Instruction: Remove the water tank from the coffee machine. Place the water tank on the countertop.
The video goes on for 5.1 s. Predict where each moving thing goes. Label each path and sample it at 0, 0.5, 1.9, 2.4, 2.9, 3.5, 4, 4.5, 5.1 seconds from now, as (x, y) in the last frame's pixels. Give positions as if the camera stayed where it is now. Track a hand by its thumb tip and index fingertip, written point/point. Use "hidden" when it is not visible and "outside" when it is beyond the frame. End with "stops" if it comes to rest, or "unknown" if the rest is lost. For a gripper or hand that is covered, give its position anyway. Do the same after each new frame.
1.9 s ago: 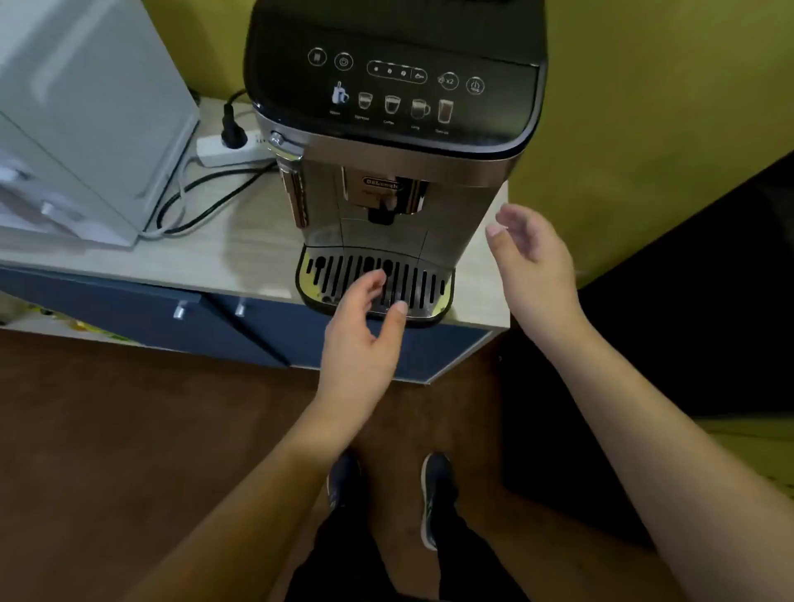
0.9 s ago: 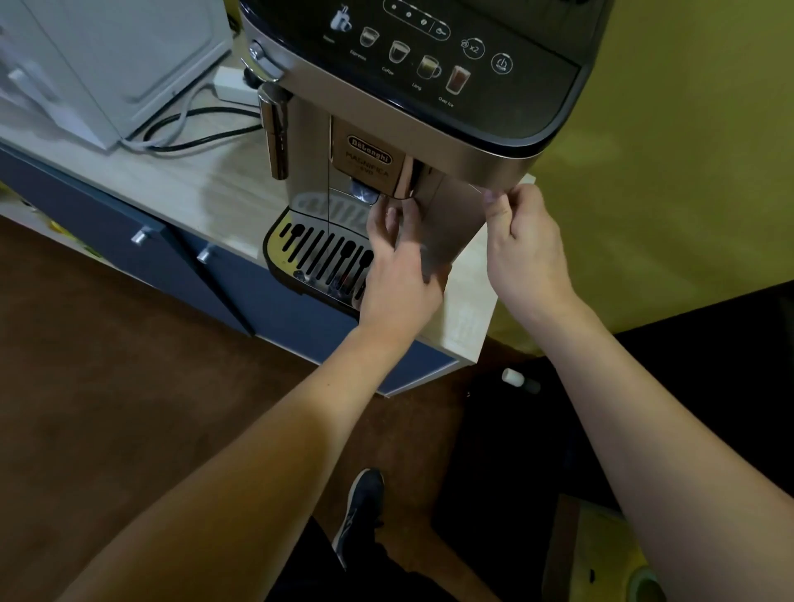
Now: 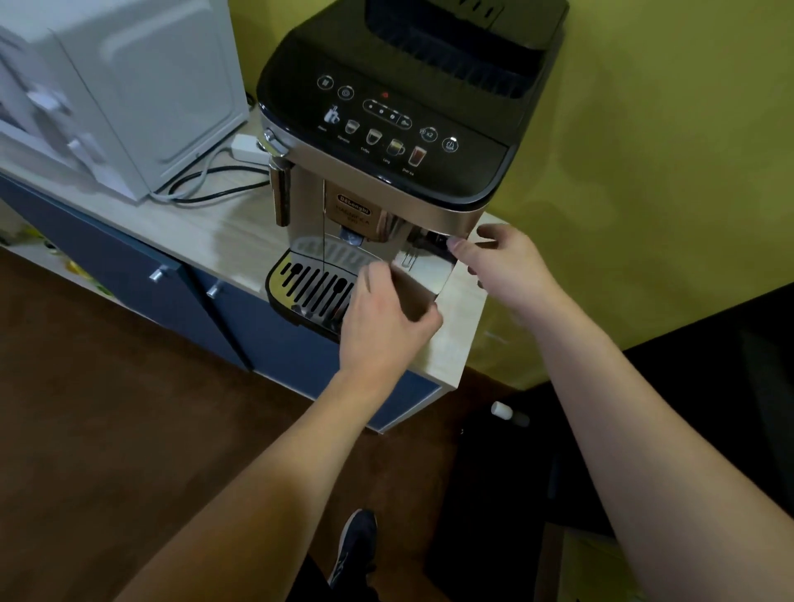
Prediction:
smoky transparent water tank with silver front: (419, 276) (419, 289) (114, 163) (142, 12) (198, 145) (204, 150) (208, 139) (201, 169) (201, 169)
long narrow transparent tank lid: hidden (425, 262) (112, 139) outside (197, 117) (210, 106) (235, 110) outside (697, 125)
left hand: (435, 306)/(395, 272) (437, 316)/(391, 279) (110, 299)/(14, 236) (99, 120)/(40, 47) (126, 174)/(128, 130) (150, 151)/(171, 118) (212, 117)/(214, 119) outside (690, 153)/(669, 148)
right hand: (447, 229)/(473, 224) (444, 240)/(472, 227) (131, 160)/(153, 186) (150, 13)/(171, 34) (197, 132)/(211, 145) (210, 128)/(229, 113) (219, 128)/(222, 120) outside (774, 119)/outside

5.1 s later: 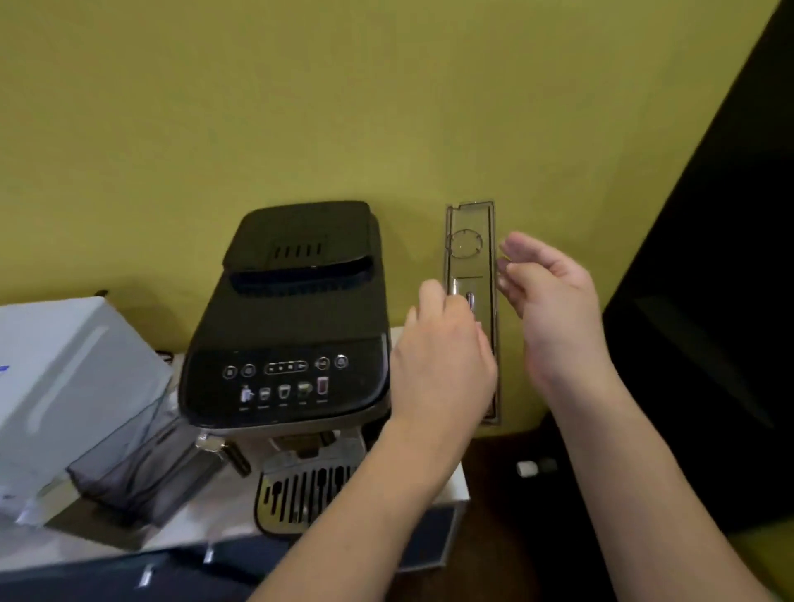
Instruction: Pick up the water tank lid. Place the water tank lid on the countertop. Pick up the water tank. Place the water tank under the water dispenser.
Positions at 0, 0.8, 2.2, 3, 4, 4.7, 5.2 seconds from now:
smoky transparent water tank with silver front: (146, 469) (146, 469) (138, 449) outside hidden outside outside
long narrow transparent tank lid: (471, 304) (430, 425) (434, 454) stops
left hand: (481, 316)/(469, 314) (432, 433)/(422, 430) (117, 494)/(81, 464) outside unknown
right hand: (510, 272)/(505, 235) (459, 417)/(448, 405) (157, 428)/(154, 449) outside outside outside outside

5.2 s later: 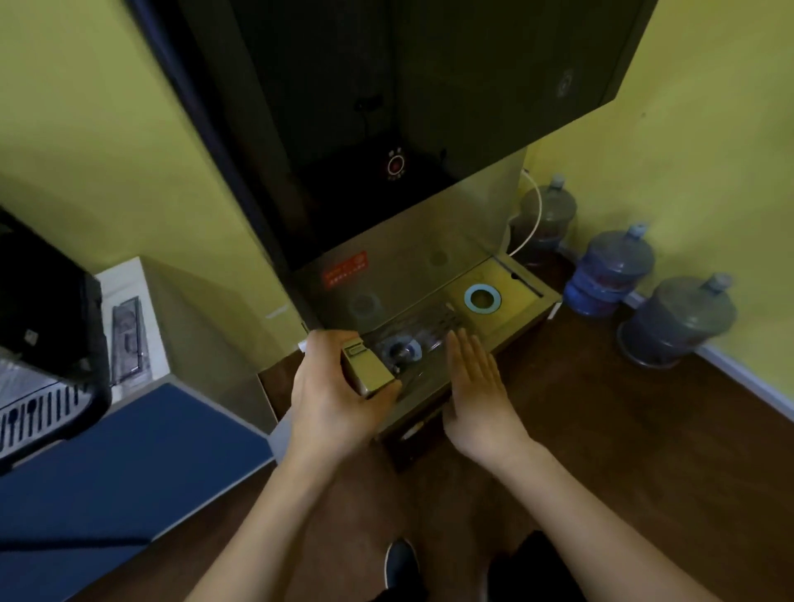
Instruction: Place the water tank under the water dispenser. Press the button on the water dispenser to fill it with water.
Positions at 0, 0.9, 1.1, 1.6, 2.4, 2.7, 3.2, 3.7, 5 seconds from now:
smoky transparent water tank with silver front: (416, 357) (444, 319) (438, 317) (461, 310) (561, 223) (561, 211) (558, 196) stops
left hand: (401, 384)/(361, 338) (459, 300)/(443, 269) (460, 298)/(450, 265) (478, 284)/(470, 256) (557, 236)/(509, 221) (553, 220)/(506, 206) (549, 197)/(495, 187) (550, 194)/(491, 183) (558, 189)/(492, 183)
right hand: (447, 402)/(453, 329) (457, 360)/(436, 324) (454, 366)/(424, 322) (466, 349)/(444, 309) (605, 168)/(601, 105) (587, 146)/(583, 72) (575, 149)/(575, 73) (568, 152)/(572, 74) (562, 153)/(571, 74)

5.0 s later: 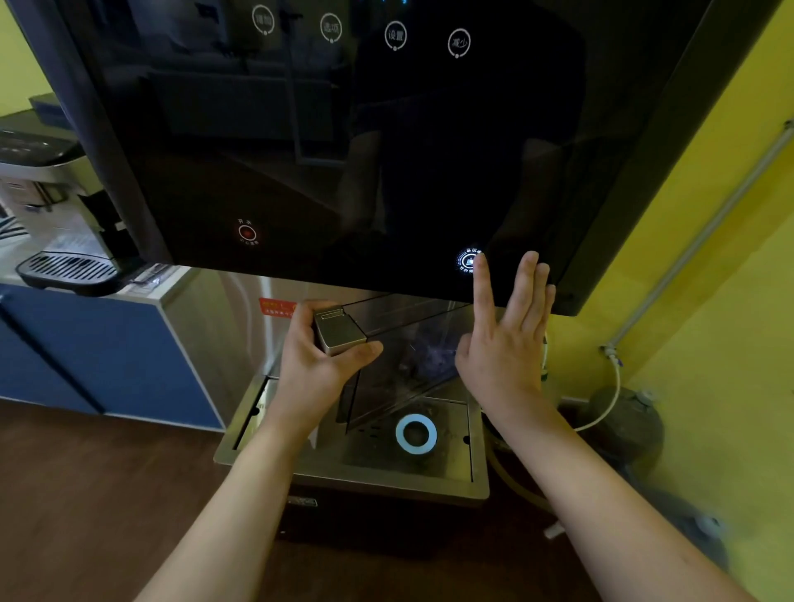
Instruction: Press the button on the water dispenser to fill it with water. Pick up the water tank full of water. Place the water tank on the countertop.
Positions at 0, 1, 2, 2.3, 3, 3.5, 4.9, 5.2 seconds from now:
smoky transparent water tank with silver front: (399, 354) (402, 355) (218, 408) (31, 433) outside outside outside outside
left hand: (381, 344)/(343, 300) (383, 346)/(346, 300) (92, 408)/(107, 351) outside outside outside outside (44, 259)/(58, 256)
right hand: (474, 329)/(488, 255) (478, 329)/(492, 258) (210, 406)/(218, 332) outside/(24, 361) outside outside outside (108, 269)/(118, 269)

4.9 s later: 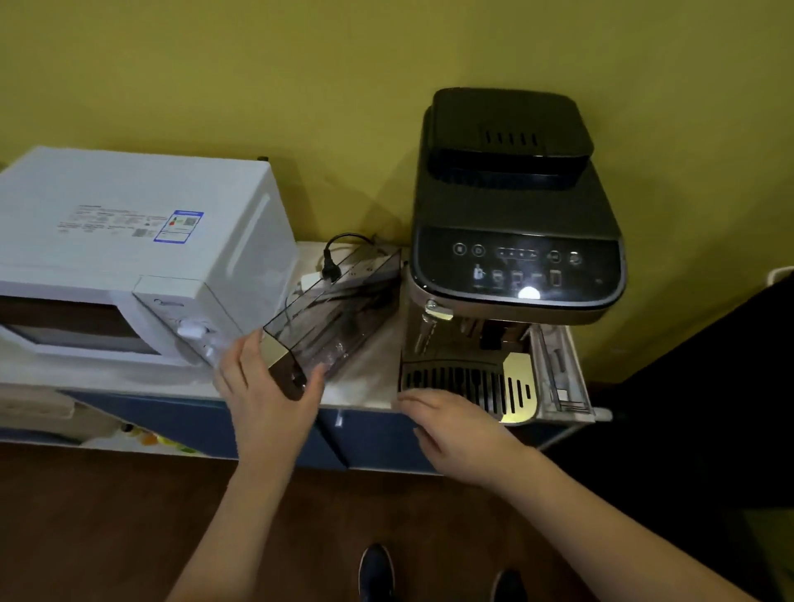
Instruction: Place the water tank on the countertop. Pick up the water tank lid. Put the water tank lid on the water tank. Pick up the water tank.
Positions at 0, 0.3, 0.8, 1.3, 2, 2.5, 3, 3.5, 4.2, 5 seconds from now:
smoky transparent water tank with silver front: (335, 323) (323, 333) (323, 333) (323, 333) (323, 333) (323, 333) (323, 333) (333, 304) (299, 343) (505, 489)
long narrow transparent tank lid: (561, 367) (561, 367) (568, 350) (768, 263) (260, 222) (305, 298) (323, 291) (328, 288) (289, 332) (516, 492)
left hand: (321, 369)/(258, 332) (578, 447)/(556, 422) (597, 405)/(554, 398) (735, 357)/(687, 287) (245, 308)/(178, 268) (293, 341)/(266, 315) (306, 326)/(284, 306) (305, 328)/(286, 301) (267, 412)/(237, 362) (528, 601)/(480, 524)
right hand: (416, 425)/(392, 395) (603, 422)/(586, 408) (574, 349)/(579, 361) (751, 272)/(759, 281) (280, 208)/(288, 232) (326, 290)/(326, 315) (341, 285)/(345, 299) (342, 288)/(360, 285) (306, 327)/(310, 337) (517, 468)/(530, 501)

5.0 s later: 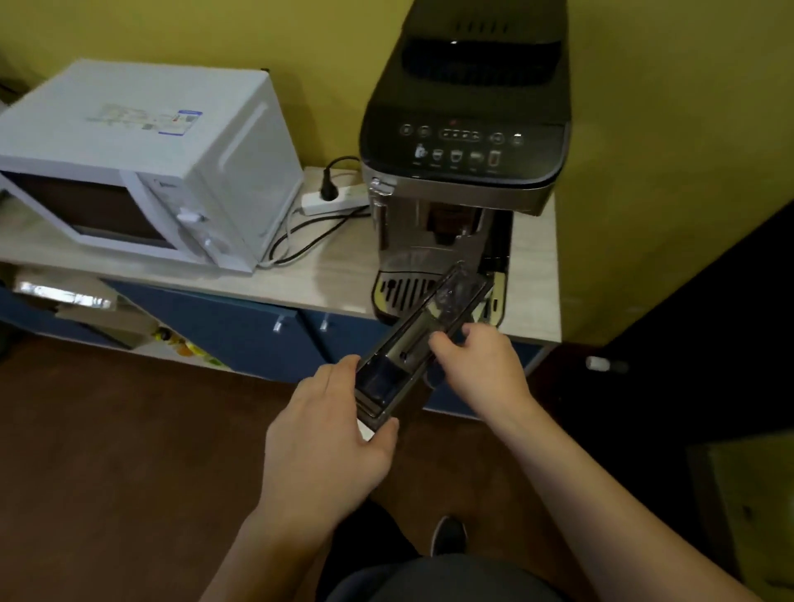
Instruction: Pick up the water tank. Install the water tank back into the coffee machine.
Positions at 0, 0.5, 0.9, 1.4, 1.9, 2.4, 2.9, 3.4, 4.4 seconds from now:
smoky transparent water tank with silver front: (419, 348) (503, 322) (495, 312) (507, 282) (513, 257) (507, 279) (508, 272) (505, 260) (510, 240)
long narrow transparent tank lid: (417, 338) (508, 311) (499, 301) (509, 269) (516, 242) (517, 243) (520, 234) hidden hidden
left hand: (404, 412)/(376, 354) (501, 397)/(456, 331) (514, 386)/(467, 342) (535, 336)/(487, 307) (547, 281)/(491, 255) (464, 295)/(461, 289) (495, 284)/(481, 284) (490, 292)/(484, 232) (493, 286)/(495, 226)
right hand: (434, 331)/(440, 359) (522, 301)/(546, 325) (510, 291)/(520, 309) (518, 251)/(508, 263) (529, 248)/(517, 259) (529, 246)/(527, 250) (517, 290)/(532, 252) (517, 245)/(541, 263) (526, 215)/(538, 194)

